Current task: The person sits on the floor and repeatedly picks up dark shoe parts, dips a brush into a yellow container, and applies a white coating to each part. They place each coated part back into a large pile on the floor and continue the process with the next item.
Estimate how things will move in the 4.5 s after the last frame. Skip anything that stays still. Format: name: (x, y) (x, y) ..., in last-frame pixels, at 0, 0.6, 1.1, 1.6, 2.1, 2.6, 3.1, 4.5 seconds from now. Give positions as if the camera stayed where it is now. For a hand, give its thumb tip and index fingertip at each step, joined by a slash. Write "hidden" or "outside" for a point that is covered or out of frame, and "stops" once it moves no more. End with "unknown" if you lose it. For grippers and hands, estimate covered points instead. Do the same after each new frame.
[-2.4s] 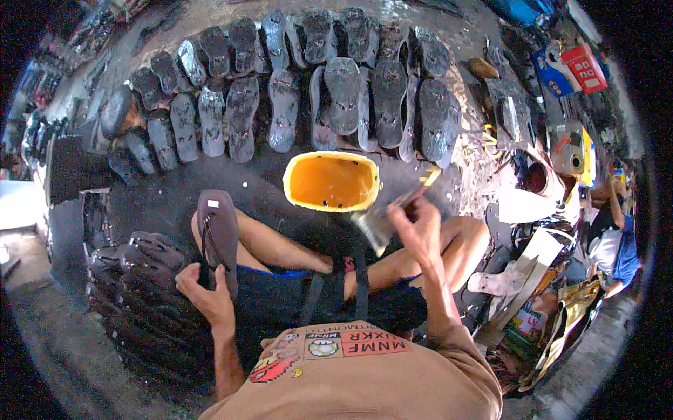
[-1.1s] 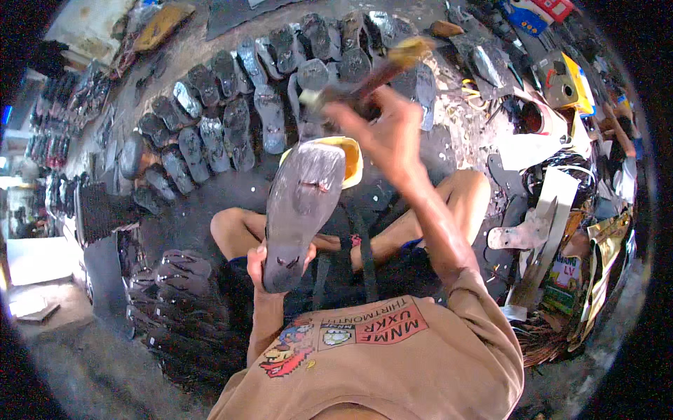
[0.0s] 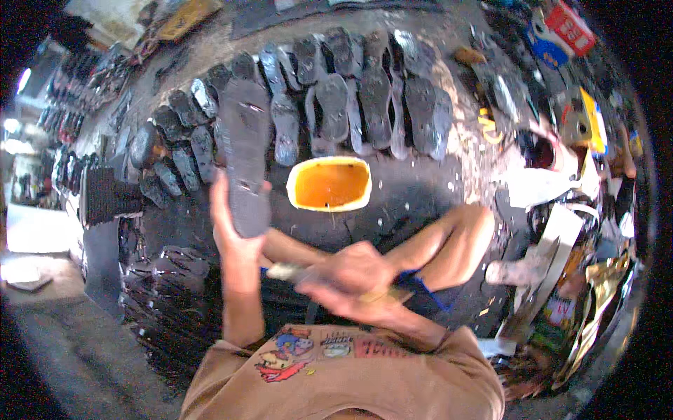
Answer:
wide brush with yellow-tipped handle: (328, 283) (441, 179) (352, 171) (381, 207) (287, 213) (338, 171) (342, 225) (422, 185)
dark flip-flop: (245, 157) (283, 116) stops
dark flip-flop: hidden hidden hidden (207, 230) (273, 232) (289, 240) (298, 194) (240, 125)
left hand: (232, 179)/(236, 158) (282, 141)/(285, 137) (137, 268)/(132, 280) (226, 276)/(211, 257) (256, 248)/(287, 238) (259, 253)/(297, 243) (271, 218)/(288, 195) (241, 134)/(245, 126)
right hand: (325, 273)/(325, 256) (429, 179)/(448, 179) (348, 177)/(353, 168) (379, 201)/(385, 197) (281, 240)/(291, 215) (303, 201)/(316, 175) (300, 242)/(308, 228) (392, 186)/(403, 185)

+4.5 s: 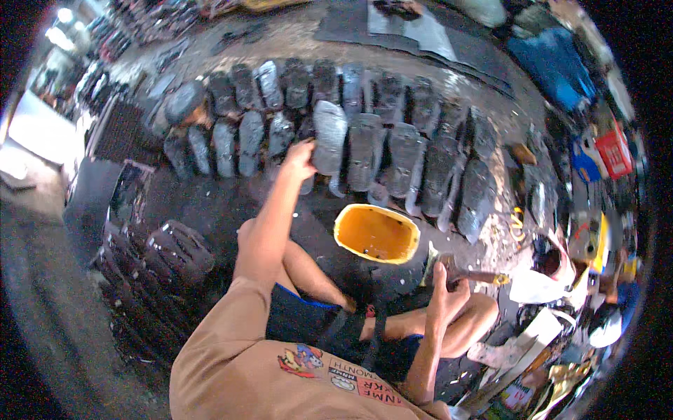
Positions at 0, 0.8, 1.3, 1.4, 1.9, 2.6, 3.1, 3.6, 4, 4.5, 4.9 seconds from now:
wide brush with yellow-tipped handle: (463, 274) (405, 242) (439, 278) (473, 270) (487, 250) (459, 248) (460, 241) (457, 235) (378, 299) (484, 218) (384, 269)
dark flip-flop: (329, 138) (345, 145) stops
dark flip-flop: hidden hidden (290, 205) (305, 171) (311, 164) (277, 170) (285, 252) (331, 235) (351, 243) (360, 255) (368, 221)
left hand: (318, 142)/(324, 136) (114, 220)/(104, 226) (194, 227)/(192, 223) (211, 223)/(207, 211) (298, 169)/(311, 154) (262, 192)/(259, 167) (269, 278)/(281, 263) (296, 246)/(328, 244) (298, 260)/(340, 254) (304, 264)/(342, 270) (324, 230)/(348, 233)
right hand: (440, 265)/(447, 266) (404, 245)/(410, 240) (443, 273)/(443, 273) (486, 269)/(481, 263) (500, 250)/(492, 245) (475, 250)/(468, 243) (475, 249)/(463, 244) (449, 232)/(449, 222) (364, 291)/(373, 277) (450, 219)/(459, 214) (366, 279)/(376, 274)

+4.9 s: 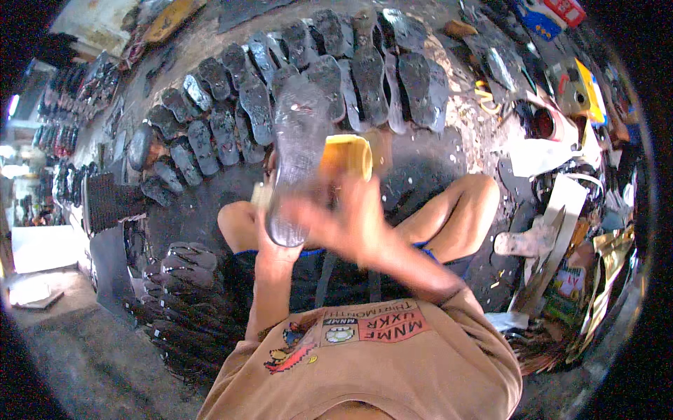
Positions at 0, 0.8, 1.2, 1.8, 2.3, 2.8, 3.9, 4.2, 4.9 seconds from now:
wide brush with yellow-tipped handle: (310, 189) (456, 146) (425, 143) (357, 152) (387, 188) (290, 129) (293, 250) (326, 215) (440, 163)
dark flip-flop: (298, 157) (158, 121) (226, 124) stops
dark flip-flop: hidden hidden hidden hidden (244, 233) (285, 212) (282, 176) (286, 163) (187, 135)
left hand: (268, 187)/(291, 178) (154, 139)/(159, 128) (234, 147)/(236, 144) (155, 275)/(156, 287) (261, 269)/(253, 251) (257, 236)/(288, 219) (256, 202)/(274, 179) (260, 190)/(280, 172) (189, 140)/(195, 136)
right hand: (295, 207)/(306, 198) (428, 151)/(450, 153) (418, 144)/(432, 148) (358, 157)/(362, 149) (388, 178)/(391, 179) (276, 153)/(286, 142) (281, 253)/(285, 234) (307, 227)/(318, 214) (412, 166)/(424, 160)

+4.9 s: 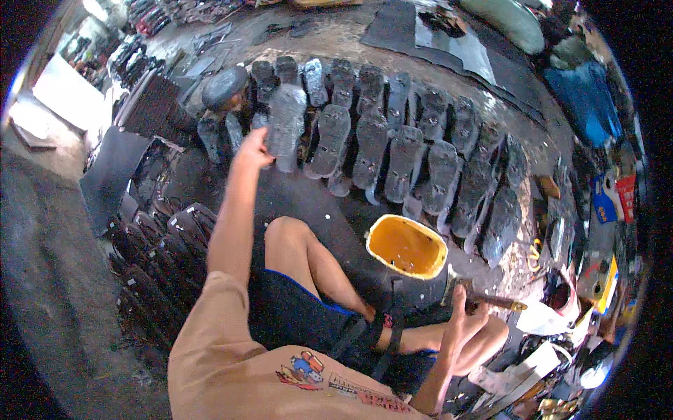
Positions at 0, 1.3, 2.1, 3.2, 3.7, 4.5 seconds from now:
wide brush with yellow-tipped handle: (482, 297) (449, 281) (416, 267) (420, 305) (447, 262) (455, 256)
dark flip-flop: hidden (150, 187) (387, 305) (422, 263) (423, 263) (242, 139)
left hand: (271, 125)/(279, 125) (122, 214)/(118, 209) (319, 282)/(353, 288) (351, 243)/(369, 228) (365, 249)/(386, 231) (257, 156)/(258, 151)
right hand: (461, 289)/(470, 287) (448, 279)/(451, 280) (392, 270)/(409, 257) (406, 288)/(412, 280) (417, 264)/(426, 262) (449, 256)/(452, 253)

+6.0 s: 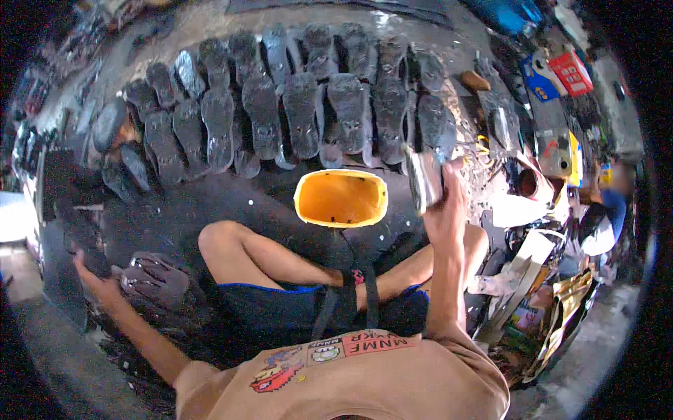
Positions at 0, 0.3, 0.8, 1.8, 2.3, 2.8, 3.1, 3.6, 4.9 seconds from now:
wide brush with yellow-tipped handle: (426, 178) (432, 158) (409, 196) (425, 231) (441, 186) (444, 189) (450, 221) (413, 174) (433, 195)
dark flip-flop: (86, 244) (296, 213) (309, 231) (306, 180) (305, 181) (318, 172) (104, 140) (132, 165) (136, 165)
left hand: (83, 261)/(79, 250) (254, 249)/(293, 222) (283, 268)/(303, 254) (305, 222)/(304, 191) (335, 227)/(318, 197) (304, 207)/(320, 178) (94, 186)/(94, 151) (126, 187)/(126, 182) (247, 293)/(239, 271)
right hand: (429, 182)/(421, 176) (414, 170)/(411, 160) (372, 215)/(387, 199) (366, 280)/(371, 273) (398, 213)/(400, 205) (401, 213)/(407, 206) (404, 244)/(409, 229) (399, 179)/(401, 176) (441, 190)/(433, 187)

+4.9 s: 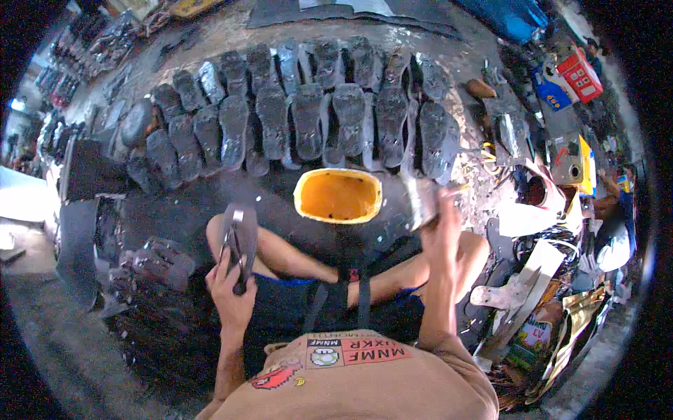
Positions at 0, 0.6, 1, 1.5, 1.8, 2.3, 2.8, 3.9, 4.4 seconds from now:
wide brush with yellow-tipped handle: (429, 199) (320, 259) (436, 139) (297, 326) (352, 239) (310, 309) (401, 225) (350, 195) (383, 232)
dark flip-flop: (239, 244) (299, 229) (309, 236) (307, 202) (300, 187) (299, 175) (129, 149) (143, 171) (143, 171)
dark flip-flop: hidden hidden hidden hidden hidden hidden hidden (152, 268) (239, 250)
left hand: (247, 280)/(241, 259) (249, 256)/(286, 242) (253, 258)/(294, 249) (277, 220)/(296, 200) (266, 209)/(289, 192) (280, 192)/(289, 165) (112, 177)/(118, 157) (152, 268)/(150, 276) (243, 280)/(242, 263)
right hand: (436, 194)/(431, 192) (315, 251)/(326, 240) (402, 141)/(411, 138) (295, 314)/(298, 291) (322, 257)/(331, 240) (296, 314)/(303, 297) (360, 233)/(374, 219) (352, 198)/(357, 191) (388, 221)/(392, 220)

